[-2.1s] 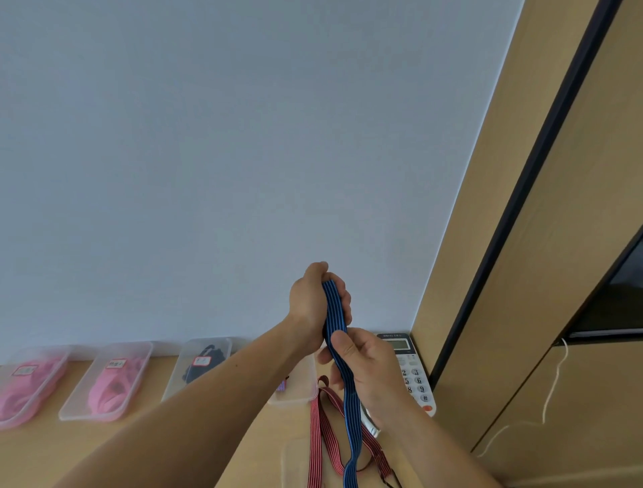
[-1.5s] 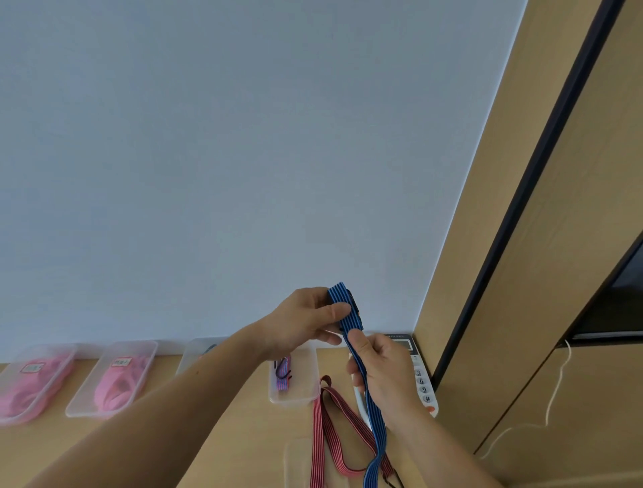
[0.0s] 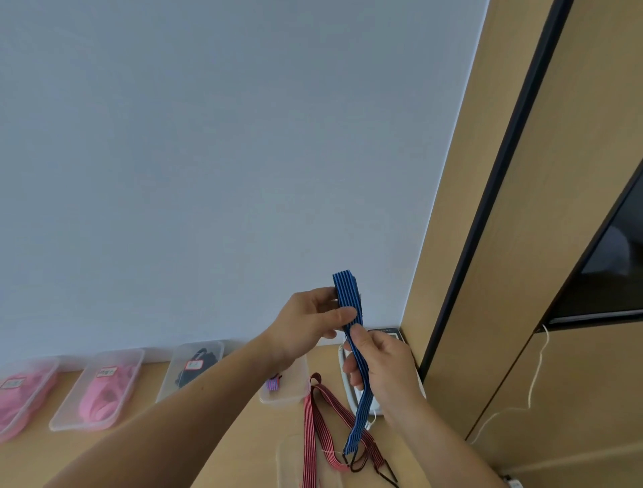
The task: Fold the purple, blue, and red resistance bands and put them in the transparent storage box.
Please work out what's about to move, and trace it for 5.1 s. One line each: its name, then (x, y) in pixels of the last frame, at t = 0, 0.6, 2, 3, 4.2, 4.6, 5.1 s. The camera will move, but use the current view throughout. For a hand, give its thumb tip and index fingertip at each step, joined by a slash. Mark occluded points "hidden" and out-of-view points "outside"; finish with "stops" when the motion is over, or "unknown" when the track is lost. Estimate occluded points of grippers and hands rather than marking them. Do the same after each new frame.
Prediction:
blue striped resistance band: (353, 322) (347, 323) (349, 328) (343, 326) (303, 348) (284, 365) (294, 350)
left hand: (351, 311)/(357, 299) (326, 313)/(342, 286) (323, 318)/(346, 285) (335, 330)/(346, 295) (304, 340)/(318, 345) (276, 354)/(295, 355) (271, 352)/(273, 335)
right hand: (353, 325)/(346, 350) (356, 302)/(339, 332) (358, 305)/(334, 329) (342, 339)/(327, 345) (319, 343)/(315, 340) (283, 352)/(292, 354) (294, 341)/(298, 341)

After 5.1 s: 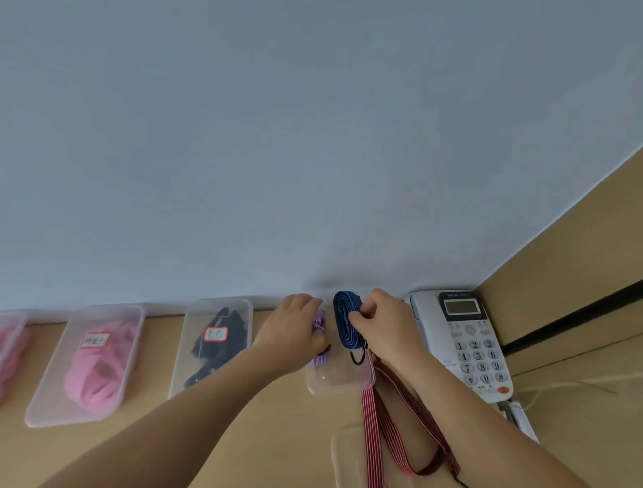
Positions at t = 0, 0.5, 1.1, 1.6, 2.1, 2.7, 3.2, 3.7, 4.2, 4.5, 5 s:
blue striped resistance band: (349, 320) (332, 317) (334, 323) (331, 320) (336, 324) (336, 326) (347, 341) stops
red striped resistance band: (385, 423) (385, 423) (385, 423) (385, 423) (385, 423) (385, 423) (385, 423) (377, 416) (382, 439) (424, 440) (486, 456)
left hand: (321, 327)/(320, 297) (324, 353)/(323, 316) (323, 350)/(331, 306) (325, 350)/(327, 302) (327, 349)/(331, 303) (327, 348)/(330, 307) (357, 379)/(355, 337) (351, 463)/(343, 440) (364, 478)/(351, 451) outside/(423, 483) (517, 484)/outside
right hand: (353, 313)/(362, 317) (338, 318)/(343, 317) (339, 327)/(338, 318) (340, 318)/(331, 310) (336, 330)/(337, 314) (345, 337)/(342, 320) (391, 388)/(389, 387) (368, 466)/(388, 475) (387, 466)/(399, 477) (436, 434)/(446, 443) (509, 392)/(507, 377)

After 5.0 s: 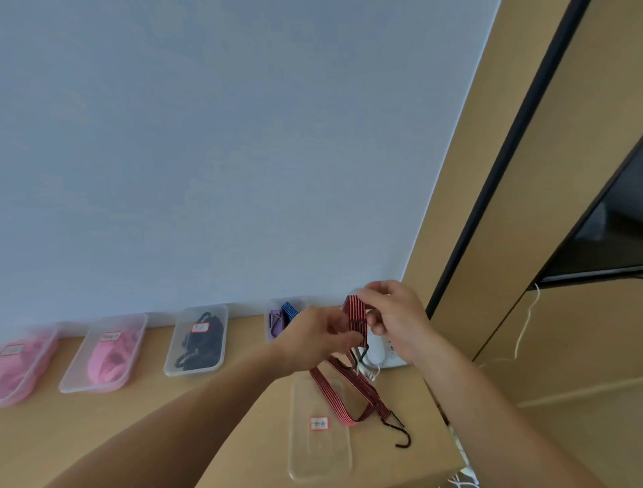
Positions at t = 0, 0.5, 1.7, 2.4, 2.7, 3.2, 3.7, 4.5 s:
red striped resistance band: (355, 337) (369, 301) (368, 270) (371, 279) (382, 287) (376, 279) (370, 271) (383, 258)
left hand: (360, 336)/(348, 342) (364, 257)/(355, 253) (360, 237)/(366, 246) (359, 248)/(359, 258) (359, 271)/(373, 261) (370, 250)/(380, 265) (368, 255)/(369, 248) (369, 243)/(368, 234)
right hand: (356, 293)/(361, 291) (387, 270)/(363, 271) (370, 258)/(365, 272) (372, 260)/(367, 284) (385, 244)/(366, 275) (377, 263)/(368, 280) (381, 260)/(373, 297) (387, 246)/(375, 262)

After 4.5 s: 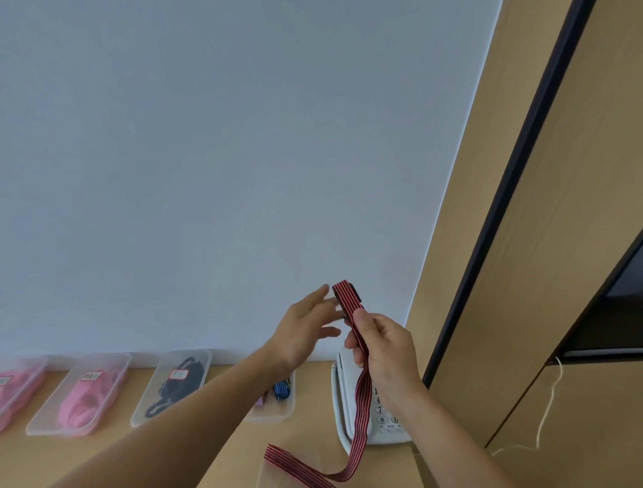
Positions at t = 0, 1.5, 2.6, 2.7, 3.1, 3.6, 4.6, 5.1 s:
red striped resistance band: (355, 322) (356, 333) (361, 351) (361, 334) (355, 322) (355, 334) (355, 339) (350, 323)
left hand: (338, 305)/(344, 293) (351, 311)/(358, 325) (336, 330)/(355, 309) (339, 321)/(342, 281) (355, 319)/(351, 307) (347, 318)/(346, 297) (324, 319)/(347, 307) (345, 308)/(355, 318)
right hand: (357, 310)/(344, 326) (359, 323)/(345, 346) (363, 315)/(343, 343) (368, 313)/(347, 337) (361, 327)/(349, 353) (357, 325)/(344, 354) (357, 318)/(342, 343) (350, 327)/(345, 353)

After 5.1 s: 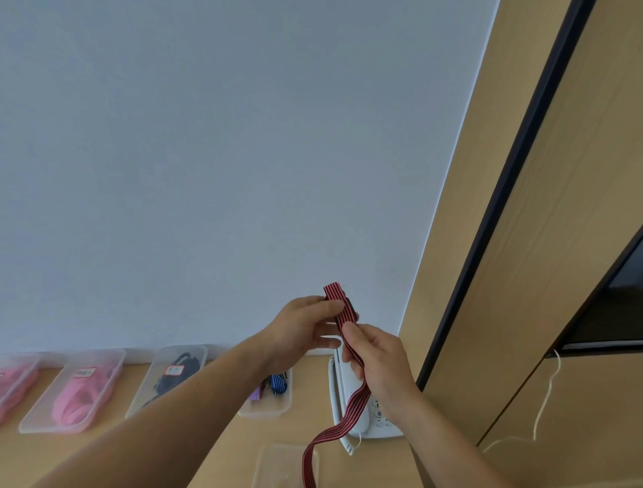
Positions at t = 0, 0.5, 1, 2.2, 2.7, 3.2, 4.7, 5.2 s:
red striped resistance band: (346, 319) (337, 310) (353, 337) (348, 310) (343, 315) (358, 343) (355, 335) (343, 315)
left hand: (340, 304)/(350, 314) (338, 308)/(333, 293) (339, 325)/(347, 304) (349, 311)/(345, 293) (341, 315)/(338, 288) (338, 322)/(353, 303) (335, 329)/(349, 301) (338, 310)/(347, 314)
right hand: (345, 322)/(340, 349) (344, 324)/(337, 350) (360, 306)/(336, 345) (360, 323)/(351, 355) (354, 320)/(341, 352) (362, 308)/(340, 348) (361, 311)/(339, 348) (347, 331)/(340, 360)

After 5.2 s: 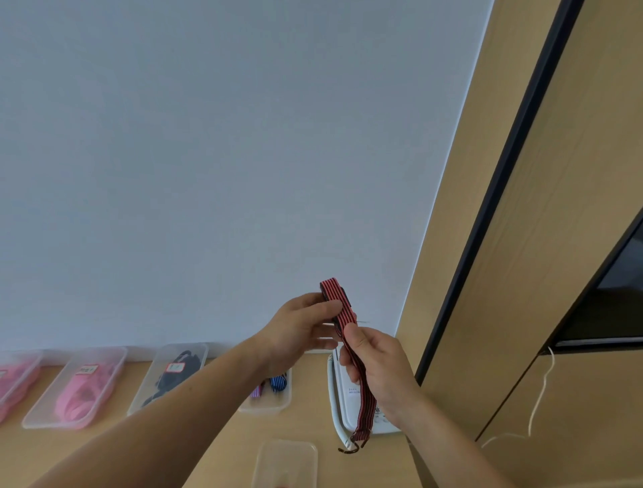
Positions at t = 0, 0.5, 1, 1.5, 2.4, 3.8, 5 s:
red striped resistance band: (342, 310) (339, 313) (348, 337) (341, 349) (350, 326) (322, 294) (338, 331)
left hand: (337, 306)/(345, 309) (338, 318)/(340, 283) (325, 327)/(346, 303) (329, 322)/(353, 315) (329, 315)/(336, 292) (325, 295)/(311, 276) (334, 325)/(335, 325)
right hand: (345, 325)/(339, 353) (350, 324)/(335, 355) (351, 311)/(338, 352) (351, 315)/(342, 359) (353, 308)/(341, 339) (342, 331)/(329, 348) (331, 351)/(333, 320)

